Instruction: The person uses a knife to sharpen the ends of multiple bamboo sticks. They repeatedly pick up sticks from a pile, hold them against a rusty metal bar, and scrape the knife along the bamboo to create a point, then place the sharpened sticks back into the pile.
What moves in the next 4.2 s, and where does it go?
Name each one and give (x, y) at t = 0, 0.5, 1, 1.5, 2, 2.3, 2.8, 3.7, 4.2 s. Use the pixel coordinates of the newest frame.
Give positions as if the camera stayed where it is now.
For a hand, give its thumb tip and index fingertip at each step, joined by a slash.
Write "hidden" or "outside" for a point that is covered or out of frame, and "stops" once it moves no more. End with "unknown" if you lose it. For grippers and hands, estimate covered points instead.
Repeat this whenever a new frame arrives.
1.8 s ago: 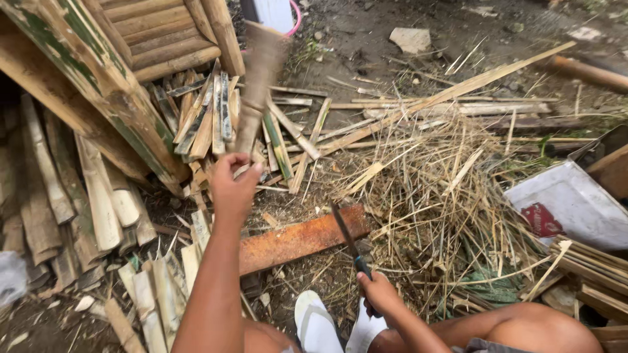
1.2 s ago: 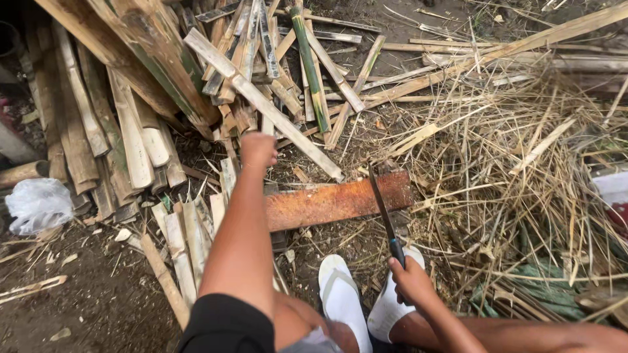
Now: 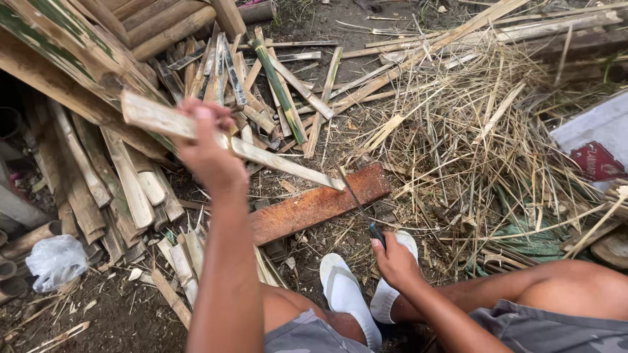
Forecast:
knife with black and blue handle: (361, 209) (322, 202) (315, 204) (313, 198) (344, 204) (321, 201) (342, 205) (323, 216) (275, 187)
pale split bamboo stick: (228, 143) (228, 178) (208, 179) (219, 181) (210, 193) (209, 189) (203, 193) (213, 184) (217, 190)
left hand: (205, 109)/(202, 107) (126, 153)/(163, 168) (93, 158)/(133, 171) (111, 153)/(144, 168) (105, 166)/(138, 176) (113, 171)/(145, 178) (103, 167)/(138, 171) (113, 163)/(147, 165) (126, 170)/(157, 168)
right hand: (375, 240)/(383, 238) (338, 233)/(348, 239) (350, 238)/(356, 235) (325, 230)/(334, 227) (350, 223)/(359, 233) (332, 217)/(339, 219) (348, 218)/(358, 226) (346, 248)/(350, 241) (339, 245)/(343, 241)

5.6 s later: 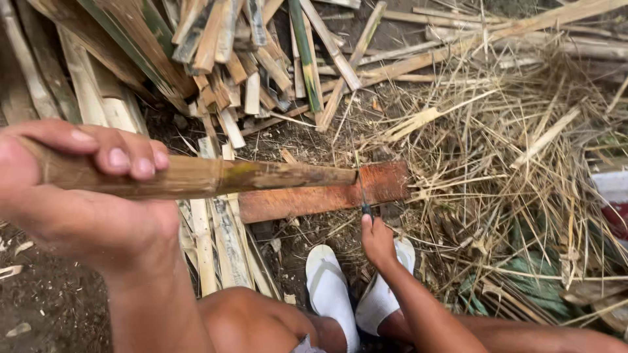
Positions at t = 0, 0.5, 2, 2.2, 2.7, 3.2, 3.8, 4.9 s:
knife with black and blue handle: (363, 194) (328, 190) (368, 192) (362, 192) (369, 197) (370, 197) (423, 207) (496, 117)
pale split bamboo stick: (201, 176) (173, 171) (313, 17) stops
gray-stained split bamboo stick: hidden hidden (157, 307) (157, 307) (149, 324) outside (179, 92) (507, 275)
left hand: outside/(84, 163) outside/(68, 155) (206, 301)/(183, 308) (228, 341)/(197, 333) (177, 329)/(163, 317) (56, 278)/(54, 258) (252, 86)/(245, 85) (460, 141)/(482, 111)
right hand: (363, 212)/(368, 225) (348, 231)/(353, 229) (380, 227)/(380, 244) (377, 229)/(374, 245) (384, 230)/(384, 248) (386, 226)/(392, 247) (427, 268)/(430, 264) (514, 334)/(513, 302)

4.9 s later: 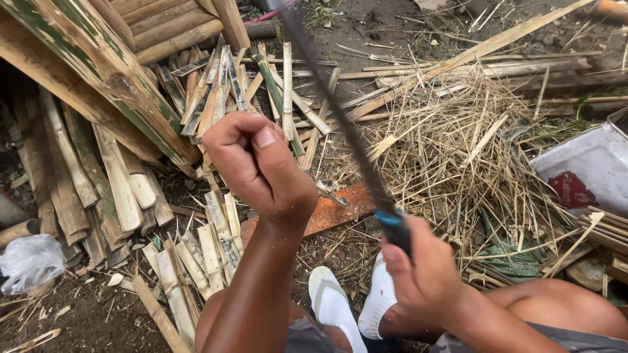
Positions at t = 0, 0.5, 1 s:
knife with black and blue handle: (345, 127) (430, 127) (337, 212)
gray-stained split bamboo stick: (285, 169) (299, 161) (244, 158)
left hand: (263, 132)/(259, 121) (258, 132)/(252, 125) (173, 124)/(173, 116)
right hand: (393, 249)/(395, 233) (397, 247)/(392, 231) (347, 233)/(358, 231)

